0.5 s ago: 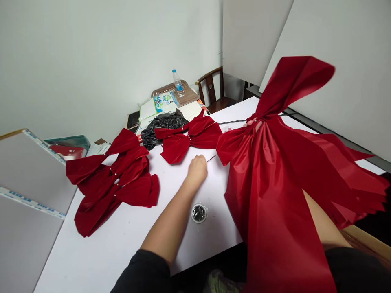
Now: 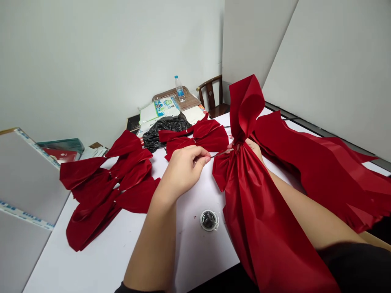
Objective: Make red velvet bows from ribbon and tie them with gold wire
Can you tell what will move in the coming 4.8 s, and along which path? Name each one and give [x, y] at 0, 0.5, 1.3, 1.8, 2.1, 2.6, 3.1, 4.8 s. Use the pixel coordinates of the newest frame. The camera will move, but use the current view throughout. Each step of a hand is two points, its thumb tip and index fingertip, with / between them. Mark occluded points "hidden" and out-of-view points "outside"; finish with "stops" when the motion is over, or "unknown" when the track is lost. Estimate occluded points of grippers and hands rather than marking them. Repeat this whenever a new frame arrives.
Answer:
gold wire twist tie: [215, 154] [216, 158] [217, 159] [218, 158] [219, 158] [220, 157] [224, 159] hidden
left hand: [208, 158]/[213, 162] [204, 163]/[207, 168] [204, 163]/[207, 168] [204, 162]/[208, 167] [204, 161]/[208, 166] [210, 160]/[212, 165] [216, 159]/[218, 164] [220, 158]/[219, 161]

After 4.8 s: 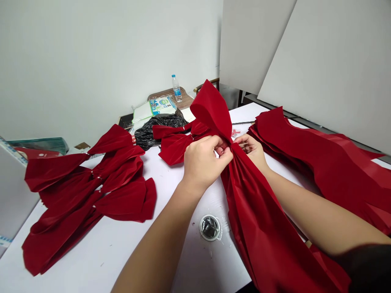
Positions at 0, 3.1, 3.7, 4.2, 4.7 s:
large red velvet bow with long tails: [232, 150] [228, 162] [228, 151] [231, 148] [232, 148]
left hand: [224, 151]/[223, 154] [214, 149]/[215, 144] [219, 150]/[220, 150] [221, 148]/[225, 149] [221, 150]/[225, 152]

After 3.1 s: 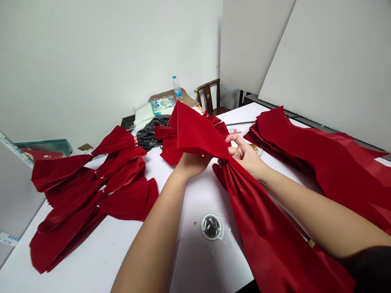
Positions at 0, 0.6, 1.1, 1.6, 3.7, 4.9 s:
large red velvet bow with long tails: [229, 161] [229, 151] [232, 148] [233, 148] [233, 146] [229, 148]
left hand: [215, 149]/[216, 144] [220, 149]/[221, 150] [222, 148]/[226, 149] [222, 150]/[226, 151] [225, 147]/[224, 148] [221, 151]/[225, 152]
right hand: [226, 162]/[228, 143] [225, 152]/[231, 143] [225, 151]/[228, 141] [224, 157]/[226, 150] unknown

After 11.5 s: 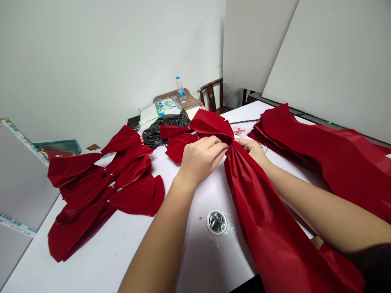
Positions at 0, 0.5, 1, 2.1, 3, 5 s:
large red velvet bow with long tails: [233, 145] [232, 147] [234, 150] [231, 147] [235, 150] outside
left hand: [227, 148]/[226, 148] [224, 151]/[223, 154] [231, 148]/[226, 156] [225, 150]/[224, 150] [231, 149]/[226, 158] [224, 166]/[219, 170]

